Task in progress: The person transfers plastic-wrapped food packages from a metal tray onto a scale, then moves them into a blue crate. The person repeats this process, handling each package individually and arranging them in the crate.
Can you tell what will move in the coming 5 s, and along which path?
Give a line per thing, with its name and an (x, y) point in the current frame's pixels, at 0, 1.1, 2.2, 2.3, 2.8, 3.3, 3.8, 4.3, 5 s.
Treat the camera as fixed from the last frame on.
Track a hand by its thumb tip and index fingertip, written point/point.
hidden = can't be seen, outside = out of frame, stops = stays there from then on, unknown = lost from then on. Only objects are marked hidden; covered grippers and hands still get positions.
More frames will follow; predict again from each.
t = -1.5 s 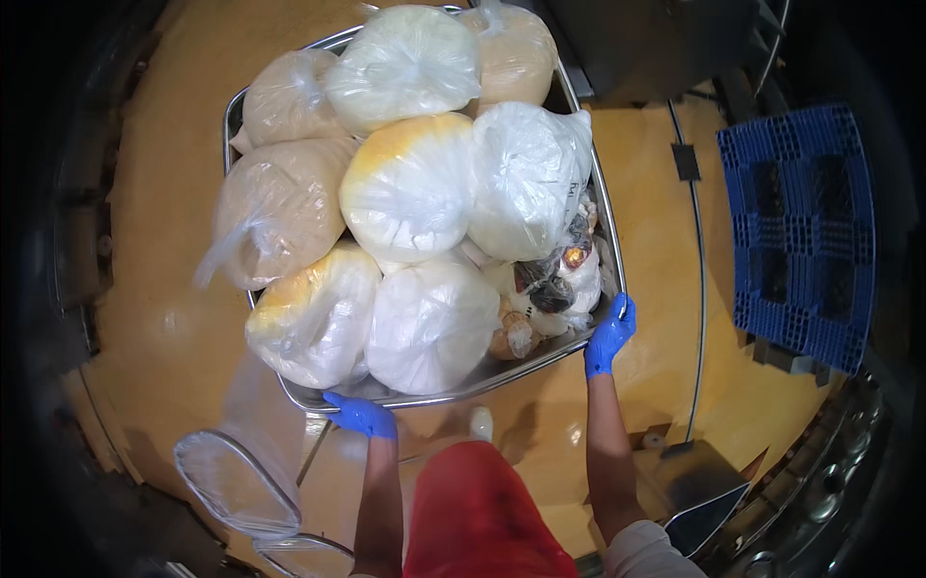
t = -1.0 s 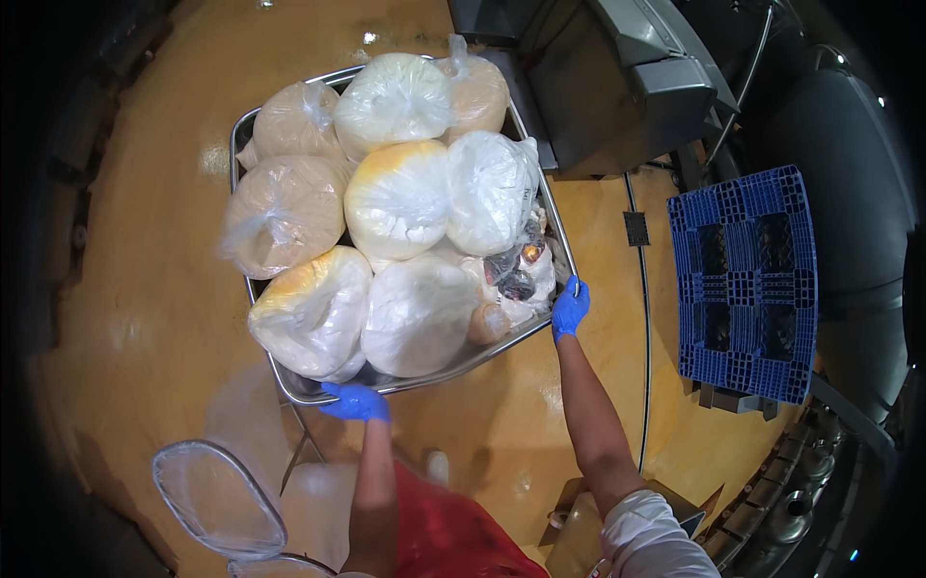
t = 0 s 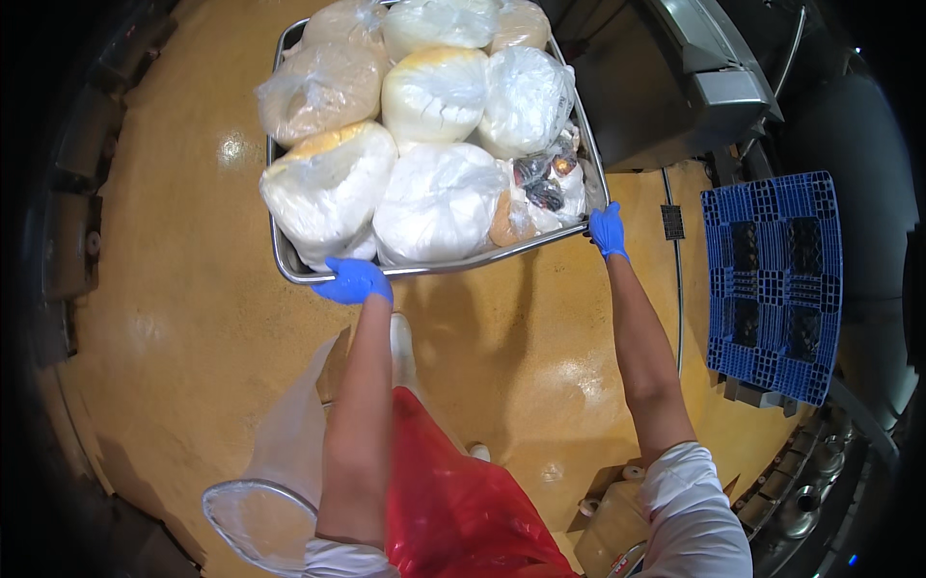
stainless steel tub cart: (431, 130) (458, 65) stops
three-hoop rack with clear liners: (268, 542) (268, 542) (146, 285) (132, 208) outside (195, 4) outside outside outside
left hand: (327, 262)/(317, 279) (230, 529)/(226, 542) (171, 145)/(170, 170) (194, 86)/(187, 103) (193, 79)/(173, 86) (226, 41)/(218, 58) outside outside outside
right hand: (595, 212)/(603, 214) (527, 435)/(531, 436) (513, 189)/(512, 199) (515, 160)/(516, 170) (544, 166)/(545, 182) (495, 61)/(496, 75) (466, 38)/(470, 51) (444, 59)/(449, 73) (551, 58)/(548, 71)

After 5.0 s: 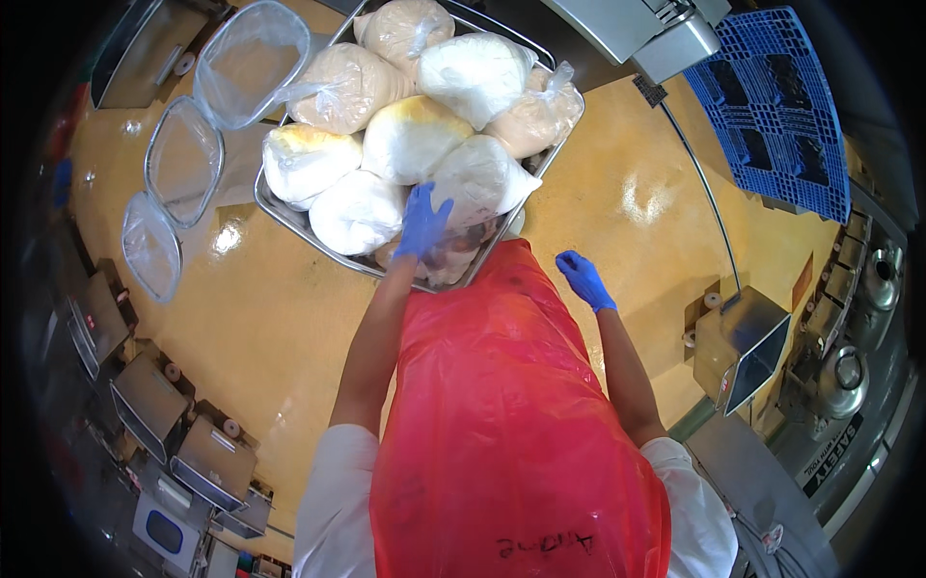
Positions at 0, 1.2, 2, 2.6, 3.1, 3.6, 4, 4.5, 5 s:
large white bag with writing: (477, 181) (523, 178) hidden hidden outside stops
large pale cream bag: (473, 75) (473, 75) (473, 75) (473, 75) (473, 75) (476, 93) (505, 108) (567, 81) outside
left hand: (448, 200)/(434, 191) (565, 151)/(559, 163) unknown
right hand: (558, 262)/(558, 262) (610, 160)/(597, 164) outside (736, 184)/(724, 189) (689, 125)/(682, 126) (475, 131)/(469, 108) (509, 94)/(518, 96) (630, 13)/(633, 29) unknown

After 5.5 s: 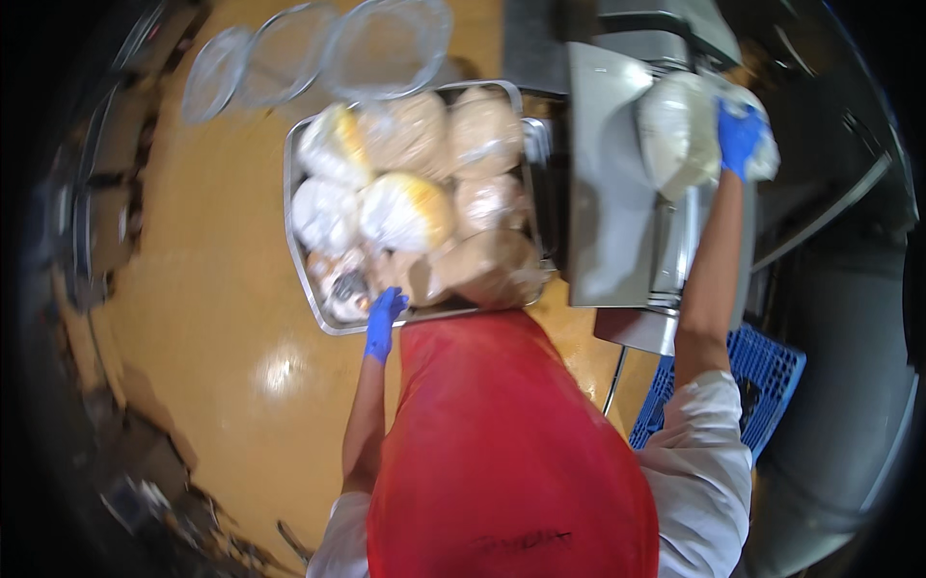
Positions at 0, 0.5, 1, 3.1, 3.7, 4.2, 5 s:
large pale cream bag: (683, 133) (652, 137) stops
large white and yellow bag: (405, 212) (403, 221) (408, 231) (753, 258) stops
large white powder bag: (327, 215) (327, 215) (327, 215) (327, 215) (318, 232) (401, 291) (686, 251)
left hand: (387, 291)/(400, 290) (364, 372)/(372, 369) (351, 354)/(362, 352) (355, 397)/(360, 402) (358, 415)/(366, 412) (373, 293)/(391, 284) (379, 313)/(384, 314)
right hand: (717, 99)/(740, 107) (377, 266)/(377, 240) (382, 257)/(395, 261) (348, 237)/(354, 229) (305, 245)/(309, 249) (388, 275)/(402, 272) (710, 247)/(723, 244)

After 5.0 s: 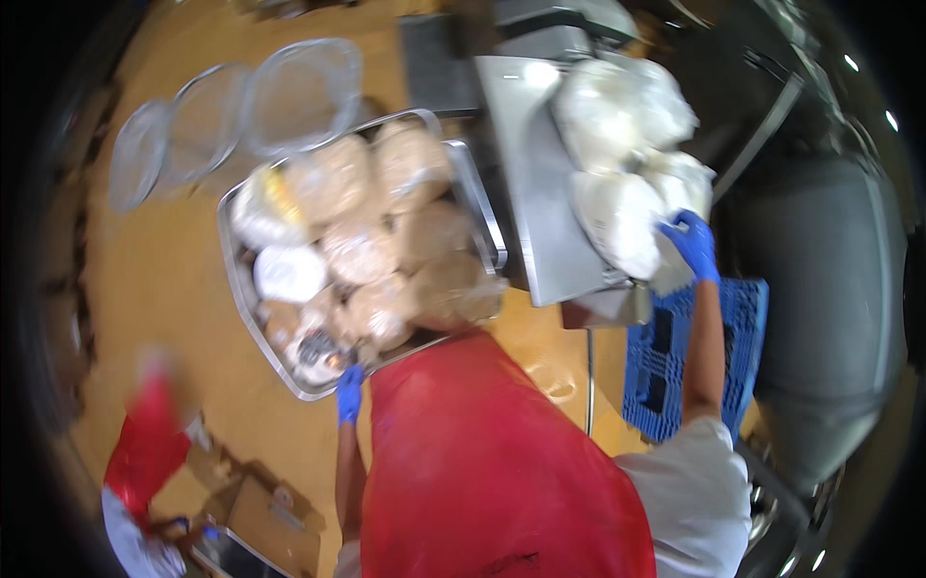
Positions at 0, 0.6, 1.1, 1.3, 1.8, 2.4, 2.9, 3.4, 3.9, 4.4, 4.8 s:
large white and yellow bag: (269, 208) (269, 208) (289, 200) (273, 243) (344, 348) (720, 149) (693, 150) (694, 152) (696, 168) stops
left hand: (358, 369)/(363, 368) (337, 452)/(345, 450) (371, 466)/(378, 461) (366, 470)/(373, 465) (332, 351)/(345, 338) (669, 87)/(698, 100) (685, 110)/(687, 126) (570, 166)/(570, 177) (348, 405)/(356, 406) (359, 477)/(367, 477) (338, 478)/(346, 474)
right hand: (667, 227)/(678, 222) (299, 186)/(322, 169) (262, 192)/(271, 193) (270, 264)/(269, 263) (334, 347)/(346, 328) (824, 147)/(825, 174) (762, 121)/(761, 134) (748, 146)/(764, 144) (637, 216)/(657, 199) (428, 341)/(435, 335) (409, 352)/(416, 347)

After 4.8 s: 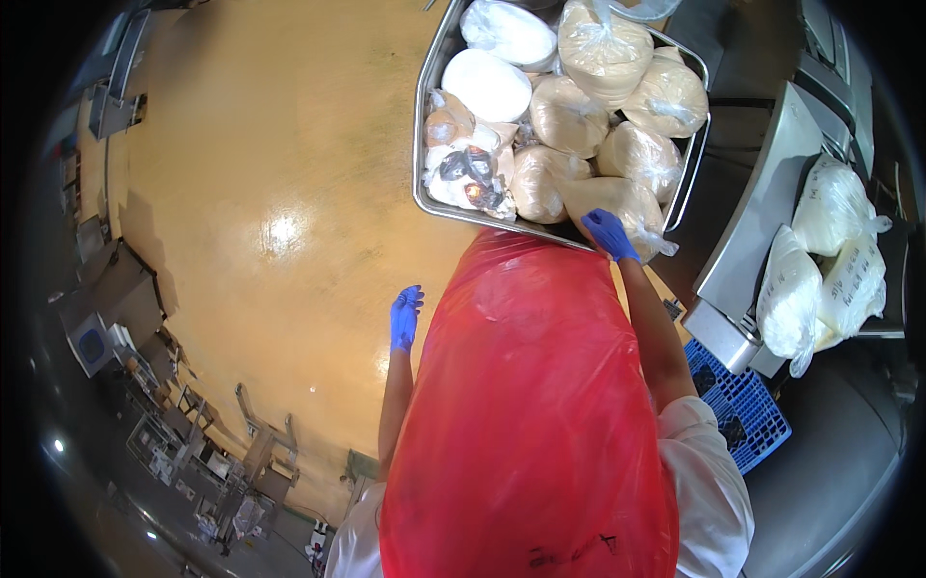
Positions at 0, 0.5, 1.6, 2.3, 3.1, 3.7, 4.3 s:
bunch of small dark packets: (467, 169) (467, 169) (592, 201) (746, 274) (786, 298) (809, 176) (782, 148)
small white bag: (449, 186) (449, 186) (576, 169) (752, 252) stops
small white bag: hidden hidden (471, 155) (510, 161) (784, 211) (768, 224) (768, 224)
left hand: (412, 293)/(420, 292) (403, 329)/(411, 325) (453, 164)/(454, 154) (521, 174)/(513, 148) (791, 214)/(791, 190) (665, 162)/(659, 152) (467, 153)/(460, 148)
right hand: (584, 219)/(588, 219) (492, 171)/(506, 162) (611, 194)/(609, 184) (768, 287)/(773, 284) (798, 303)/(803, 299) (817, 199)/(819, 198) (568, 173)/(573, 166)

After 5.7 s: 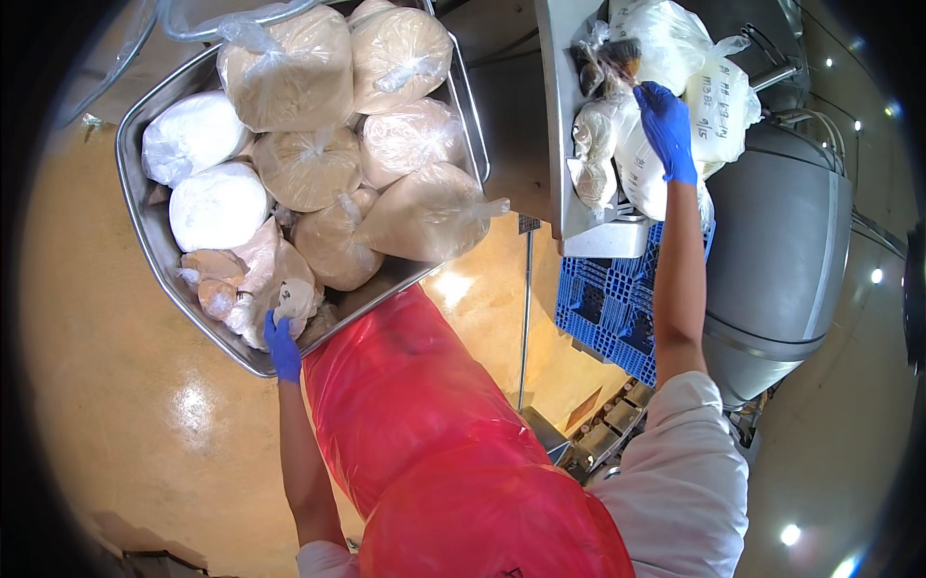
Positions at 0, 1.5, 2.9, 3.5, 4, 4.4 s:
small dark sauce packet: (619, 61) hidden (621, 80) stops
small brown sauce packet: hidden hidden (645, 100) (634, 39) (617, 43) (636, 58)
small labeled white packet: (292, 301) (291, 365) (312, 313) (331, 293) (318, 303) (415, 231)
left hand: (284, 320)/(278, 307) (279, 380)/(276, 372) (311, 323)/(306, 312) (331, 302)/(327, 293) (317, 317)/(314, 307) (417, 255)/(408, 221)
right hand: (632, 92)/(637, 90) (278, 255)/(281, 252) (668, 95)/(664, 90) (651, 30)/(657, 41) (622, 46)/(626, 35) (533, 241)/(533, 215)

